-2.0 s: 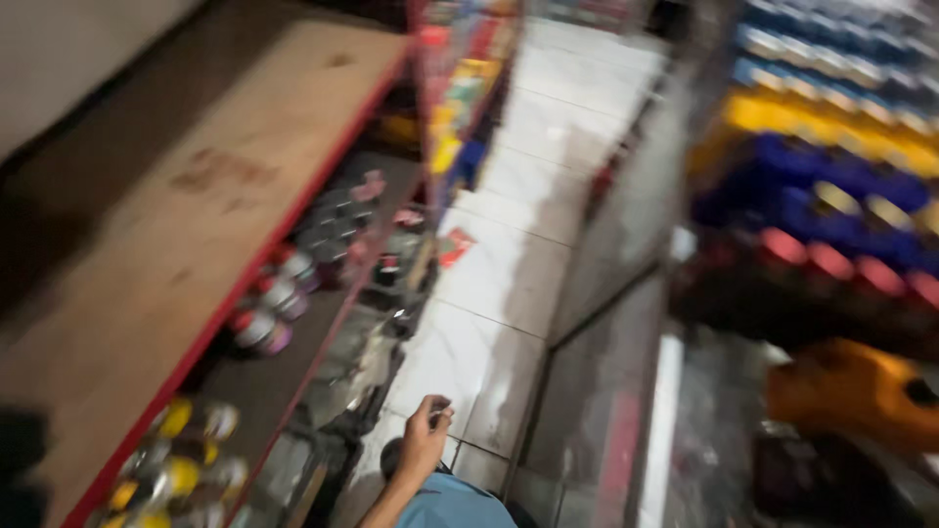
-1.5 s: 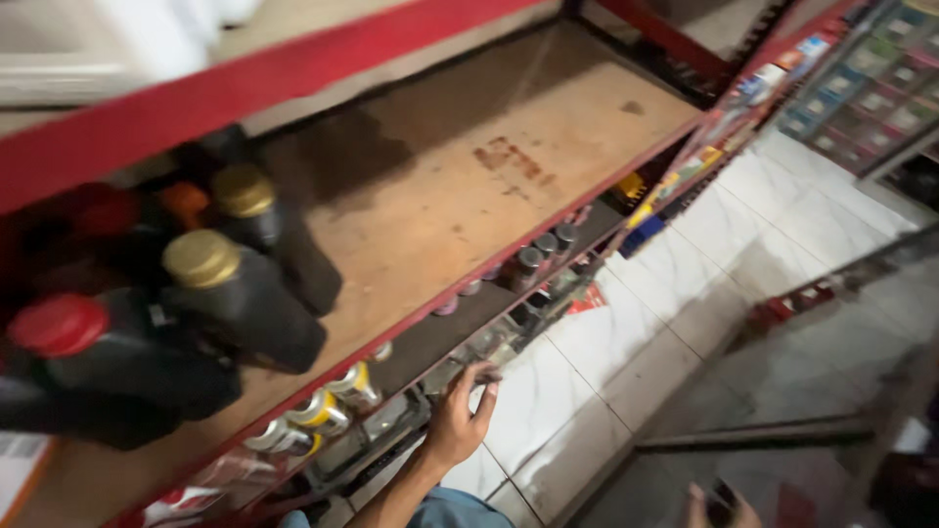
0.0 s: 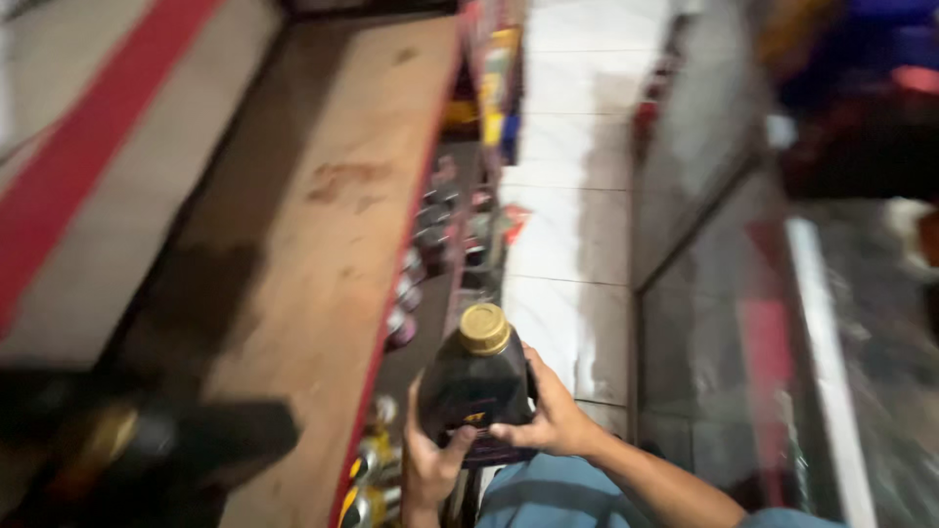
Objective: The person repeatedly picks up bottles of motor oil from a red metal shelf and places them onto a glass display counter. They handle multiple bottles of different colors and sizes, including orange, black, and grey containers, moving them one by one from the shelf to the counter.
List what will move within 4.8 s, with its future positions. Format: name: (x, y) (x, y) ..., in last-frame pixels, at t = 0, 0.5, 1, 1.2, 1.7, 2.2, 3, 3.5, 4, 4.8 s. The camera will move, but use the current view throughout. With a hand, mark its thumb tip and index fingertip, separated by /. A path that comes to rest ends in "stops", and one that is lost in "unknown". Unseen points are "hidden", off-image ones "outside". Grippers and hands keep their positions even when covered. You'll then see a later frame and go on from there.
black oil bottle with gold cap: (474, 384) (798, 406) outside outside outside outside outside stops
black oil bottle with gold cap: (183, 444) (183, 444) (183, 444) (183, 444) (183, 444) (183, 444) (183, 444) (183, 444) (183, 444) (212, 423)
left hand: (474, 425)/(440, 368) (749, 427)/(762, 356) (876, 435)/(937, 381) (900, 433)/outside (889, 329)/outside (901, 311)/outside (809, 290)/(814, 272) (673, 314)/(668, 293) (473, 370)/(455, 345) (300, 490)/(271, 487)
right hand: (495, 433)/(499, 346) (754, 446)/(809, 407) (856, 463)/outside (857, 448)/outside (867, 366)/outside (887, 351)/outside (880, 355)/(910, 362) (879, 350)/(888, 353) (727, 279)/(741, 279) (235, 429)/(220, 359)

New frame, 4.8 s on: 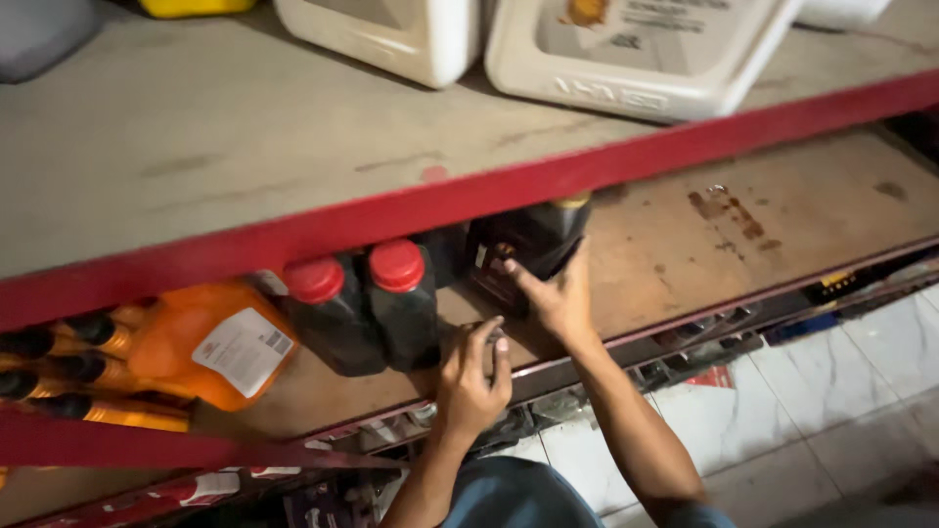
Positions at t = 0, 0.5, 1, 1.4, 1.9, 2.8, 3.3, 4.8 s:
black oil bottle with gold cap: (525, 249) (735, 365) outside outside outside outside outside outside
left hand: (501, 342)/(496, 319) (679, 389)/(653, 323) outside outside outside outside outside (538, 325)/(522, 293)
right hand: (512, 264)/(555, 221) (710, 389)/(744, 339) outside outside outside outside outside (477, 148)/(493, 137)

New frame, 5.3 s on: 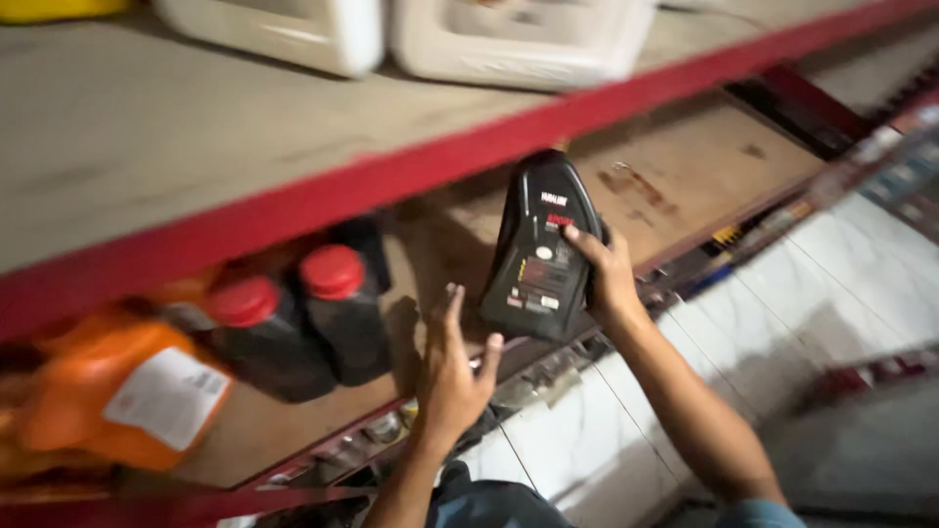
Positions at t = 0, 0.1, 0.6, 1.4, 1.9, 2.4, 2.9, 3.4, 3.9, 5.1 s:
black oil bottle with gold cap: (540, 246) (588, 285) outside outside outside outside outside outside hidden hidden
left hand: (497, 335)/(456, 287) (531, 354)/(504, 305) outside outside outside outside outside outside (592, 485)/(602, 459) (447, 476)/(434, 445)
right hand: (574, 233)/(567, 217) (625, 279)/(615, 251) outside outside outside outside outside outside outside (406, 367)/(427, 302)

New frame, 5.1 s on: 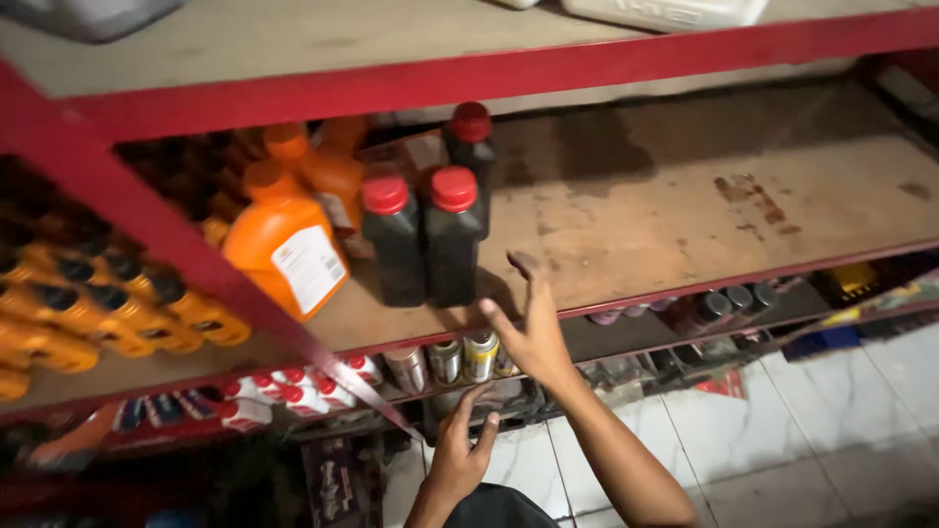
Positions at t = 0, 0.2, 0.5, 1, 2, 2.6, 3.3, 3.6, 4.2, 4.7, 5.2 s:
black oil bottle with red cap: (452, 238) (455, 231) (482, 226) (594, 317) outside outside hidden hidden hidden hidden hidden
black oil bottle with red cap: (471, 153) (471, 153) (471, 153) (471, 153) (471, 153) (471, 153) (471, 153) (471, 153) (471, 153) (484, 152) (561, 295)
left hand: (495, 414)/(489, 385) (475, 425)/(467, 395) (450, 432)/(442, 406) (519, 382)/(505, 336) outside outside outside (663, 492)/(677, 460) (489, 282)/(440, 223) (484, 275)/(441, 218) (549, 321)/(524, 274)
right hand: (485, 304)/(516, 255) (421, 275)/(488, 204) (465, 243)/(512, 209) (627, 313)/(635, 285) outside outside outside outside (539, 276)/(566, 234) (473, 180)/(518, 150) (568, 318)/(594, 283)

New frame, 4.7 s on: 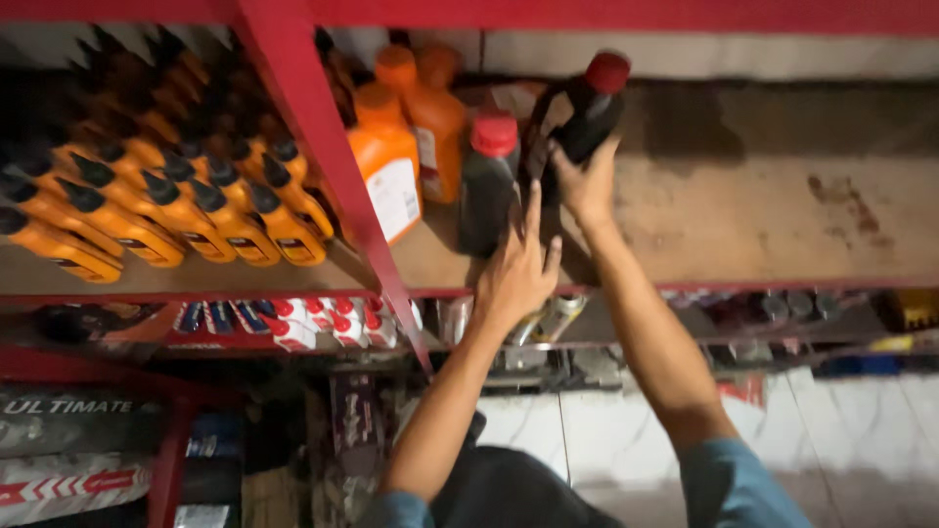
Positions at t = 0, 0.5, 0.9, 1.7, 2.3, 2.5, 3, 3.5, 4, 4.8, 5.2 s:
black oil bottle with red cap: (578, 117) (645, 279) (710, 415) outside outside outside outside outside outside outside outside
left hand: (559, 242)/(528, 179) (625, 298)/(602, 247) (705, 416)/(697, 364) outside outside outside outside outside outside outside outside
right hand: (555, 145)/(606, 120) (637, 298)/(667, 268) (685, 424)/(708, 419) outside outside outside outside outside outside outside outside

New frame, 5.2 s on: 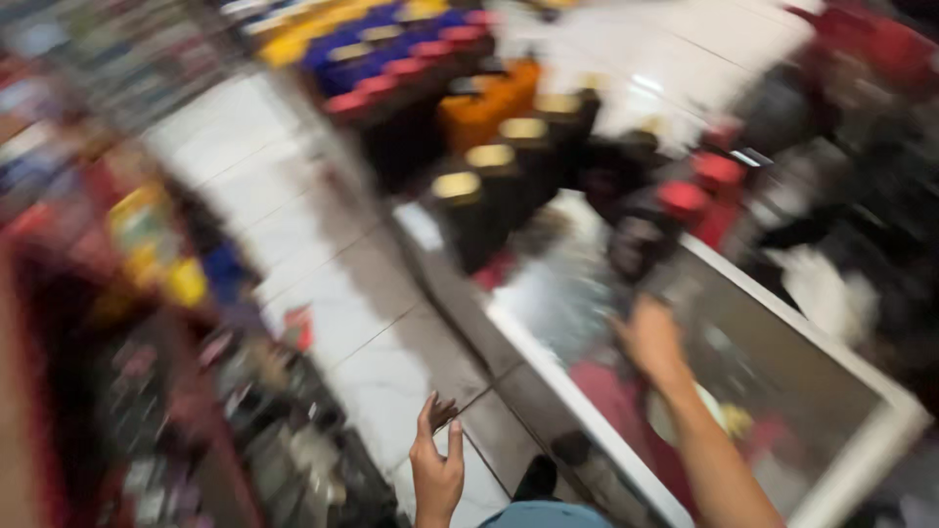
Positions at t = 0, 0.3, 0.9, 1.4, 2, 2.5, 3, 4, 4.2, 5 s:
black oil bottle with red cap: hidden outside outside outside outside (489, 457) (600, 356) (631, 262) (631, 266) (631, 258)
left hand: (454, 427)/(433, 399) outside outside outside outside (481, 472)/(445, 438) (579, 383)/(574, 320) (584, 280)/(593, 237) (583, 281)/(591, 240) (531, 340)/(516, 302)
right hand: (613, 321)/(638, 308) (519, 351)/(548, 317) outside outside outside (503, 479)/(484, 404) (589, 391)/(599, 356) (615, 311)/(641, 293) (612, 312)/(637, 298) (600, 340)/(627, 321)

